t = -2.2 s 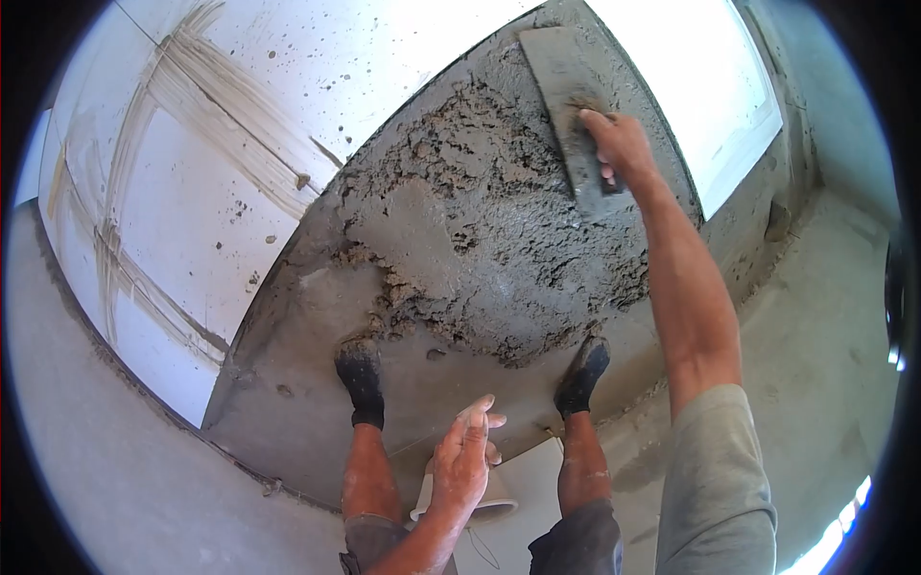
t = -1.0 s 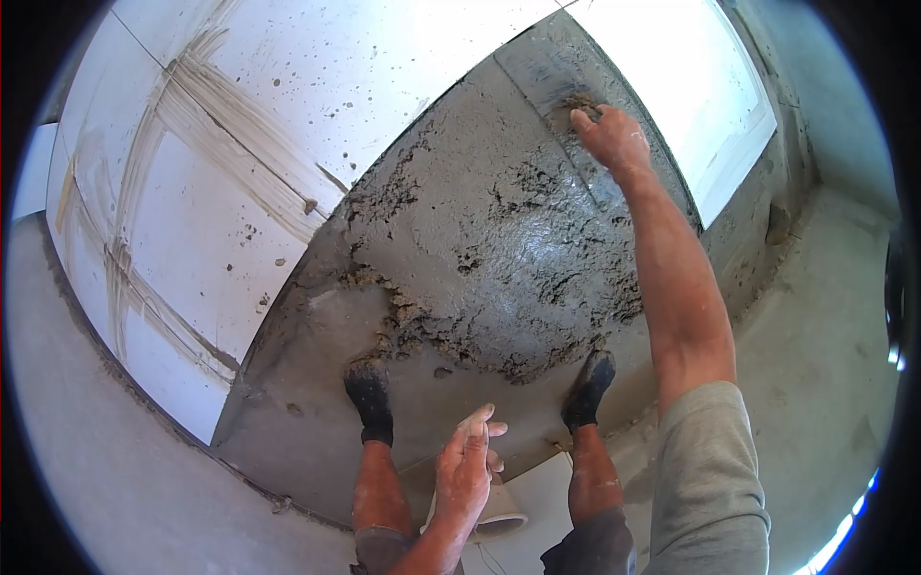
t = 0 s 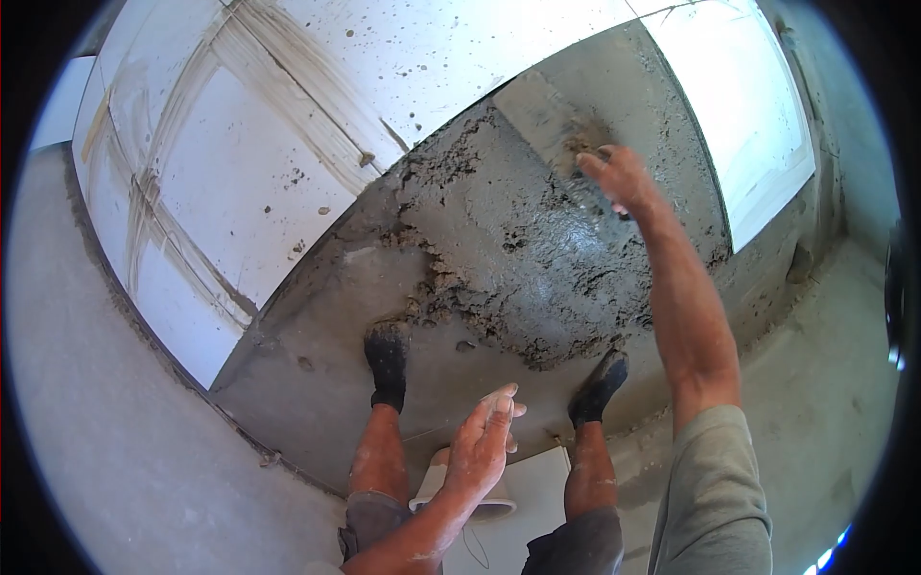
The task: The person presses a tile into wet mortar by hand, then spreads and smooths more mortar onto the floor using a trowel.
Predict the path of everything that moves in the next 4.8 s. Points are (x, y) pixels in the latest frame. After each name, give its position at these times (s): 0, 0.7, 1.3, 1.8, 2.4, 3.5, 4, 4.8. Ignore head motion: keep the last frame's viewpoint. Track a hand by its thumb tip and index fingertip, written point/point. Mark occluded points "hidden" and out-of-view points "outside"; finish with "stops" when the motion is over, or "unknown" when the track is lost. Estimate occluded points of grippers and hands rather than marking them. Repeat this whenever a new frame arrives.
rectangular steel trowel: (567, 141) (471, 205) (356, 253) (447, 279) (573, 162) (631, 184) (666, 279) (618, 129)
left hand: (504, 399)/(512, 391) (474, 426)/(491, 412) (417, 424)/(439, 405) (398, 422)/(423, 399) (486, 410)/(495, 395) (509, 397)/(510, 388) (566, 401)/(561, 393) (704, 379)/(714, 333)
right hand: (582, 159)/(598, 165) (480, 229)/(507, 227) (365, 272)/(396, 264) (453, 303)/(481, 297) (577, 180)/(600, 187) (631, 193)/(650, 210) (666, 284)/(667, 302) (616, 121)/(613, 147)

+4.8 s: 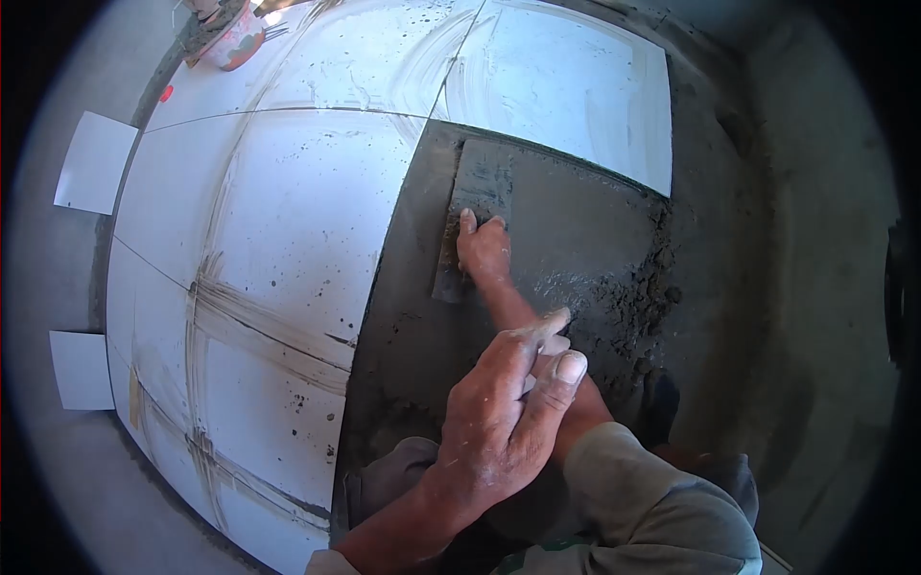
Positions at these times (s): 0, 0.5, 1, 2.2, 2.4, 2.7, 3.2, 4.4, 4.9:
rectangular steel trowel: (476, 216) (446, 207) (451, 287) (619, 292) (605, 305) (621, 289) (656, 271) (495, 380) (761, 305)
left hand: (564, 362)/(557, 313) (518, 432)/(511, 379) (561, 405)/(557, 360) (646, 322)/(629, 310) (656, 326)/(637, 310) (643, 319)/(629, 307) (642, 318)/(625, 305) (533, 347)/(540, 317) (598, 281)/(573, 271)
right hand: (467, 213)/(489, 230) (433, 198)/(456, 212) (453, 313)/(478, 311) (623, 294)/(630, 308) (610, 314)/(620, 327) (625, 286)/(627, 304) (664, 263)/(668, 284) (496, 398)/(518, 396) (756, 325)/(768, 319)

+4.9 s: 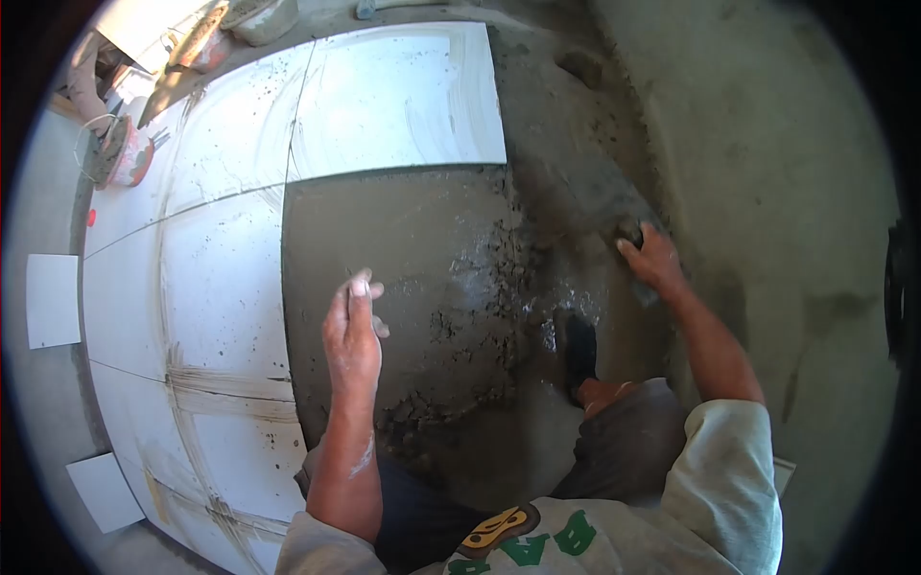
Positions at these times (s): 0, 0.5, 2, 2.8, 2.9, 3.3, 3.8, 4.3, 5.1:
rectangular steel trowel: (622, 224) (725, 257) hidden outside outside outside (242, 2) outside outside
beige mortar bucket with wire handle: (262, 19) (262, 19) (262, 19) (262, 19) (274, 14) (273, 17) (283, 23) outside (494, 31)
left hand: (354, 285)/(364, 277) (297, 219)/(323, 266) unknown
right hand: (619, 246)/(639, 234) (728, 264)/(733, 250) unknown

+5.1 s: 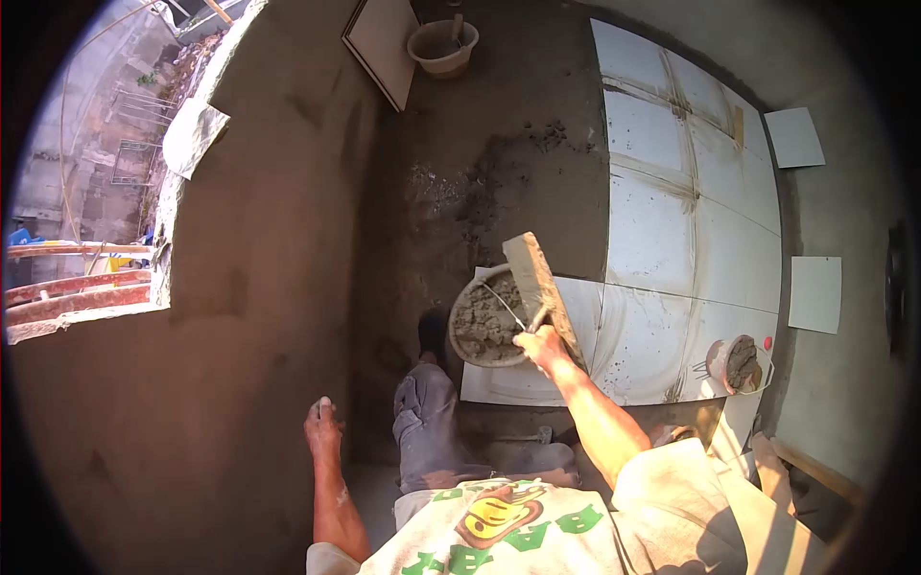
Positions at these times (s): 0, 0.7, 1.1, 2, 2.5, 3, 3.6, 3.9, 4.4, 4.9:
rectangular steel trowel: (544, 298) (393, 182) (468, 192) (419, 231) (415, 228) (484, 208) (493, 208) (452, 217) (419, 229) (446, 214)
beige mortar bucket with wire handle: (494, 316) (402, 213) stops
left hand: (324, 400)/(328, 401) (297, 334)/(300, 338) (320, 280)/(324, 290) (343, 251)/(339, 258) (334, 252)/(331, 258) (343, 249)/(339, 254) (353, 254)/(349, 259) (344, 263)/(341, 269) (351, 274)/(348, 281) (348, 260)/(345, 266)
right hand: (517, 339)/(528, 349) (370, 204)/(384, 203) (449, 208)/(469, 208) (398, 231)/(409, 244) (406, 232)/(418, 246) (480, 217)/(485, 230) (481, 221)/(493, 229) (443, 226)/(456, 231) (402, 230)/(414, 240) (444, 223)/(455, 231)

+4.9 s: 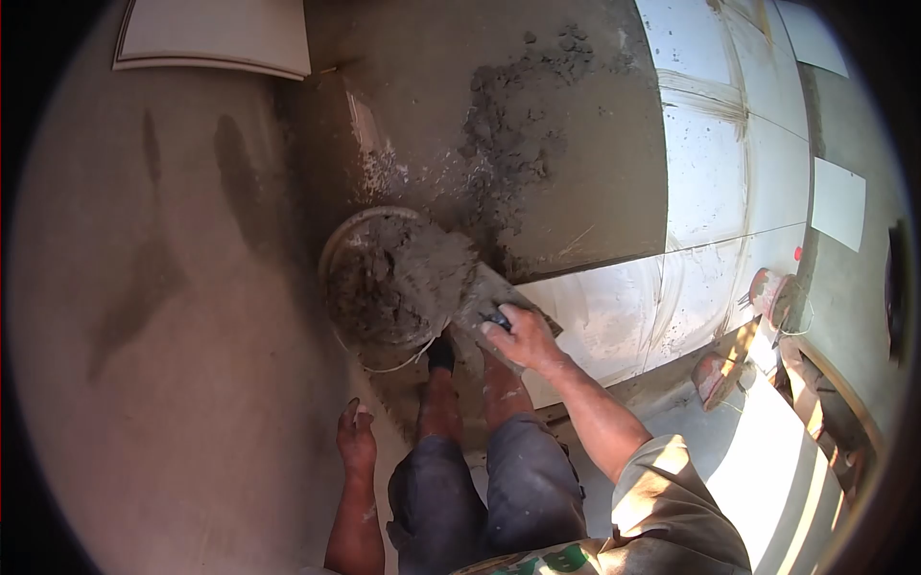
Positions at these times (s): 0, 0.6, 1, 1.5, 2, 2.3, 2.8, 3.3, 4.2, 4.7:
rectangular steel trowel: (478, 298) (654, 229) (763, 361) (780, 355) (806, 282) (790, 181) hidden (644, 24) (509, 79) (526, 130)
left hand: (362, 409)/(358, 403) (350, 377)/(349, 366) (265, 126)/(292, 138) unknown
right hand: (486, 327)/(503, 322) (625, 255)/(641, 247) (745, 377)/(739, 387) (767, 341)/(759, 365) (801, 241)/(792, 266) (785, 148)/(775, 151) unknown

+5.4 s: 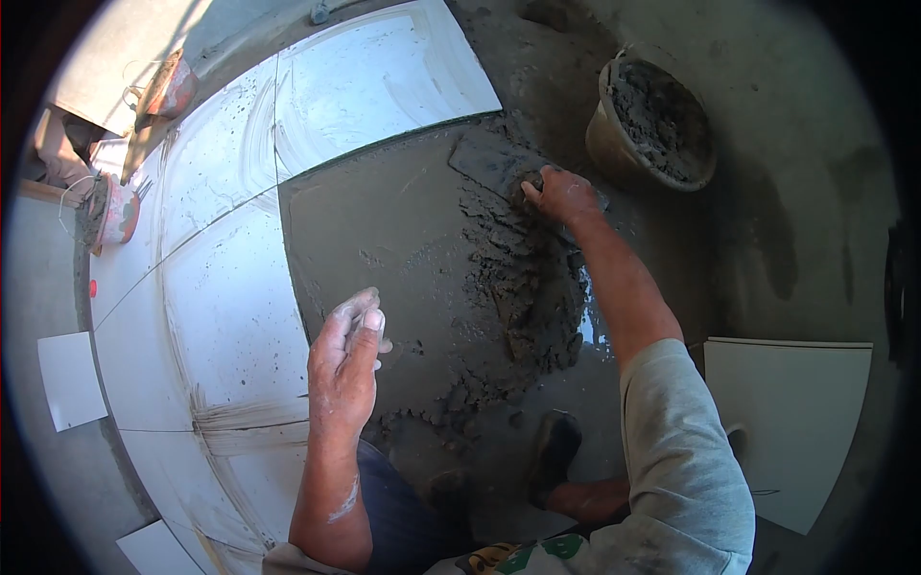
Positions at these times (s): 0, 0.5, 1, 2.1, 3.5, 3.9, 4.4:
rectangular steel trowel: (518, 178) (501, 282) (499, 210) (503, 254) (374, 319) (424, 192) (378, 171)
left hand: (372, 309)/(372, 298) (339, 342)/(347, 319) (301, 384)/(304, 357) (365, 434)/(351, 392) (331, 478)/(312, 433) (354, 507)/(330, 457) (339, 500)/(319, 475)
right hand: (525, 186)/(548, 182) (505, 271)/(532, 276) (497, 192)/(506, 222) (506, 241)/(525, 256) (378, 313)/(406, 305) (426, 184)/(448, 170) (375, 156)/(391, 144)

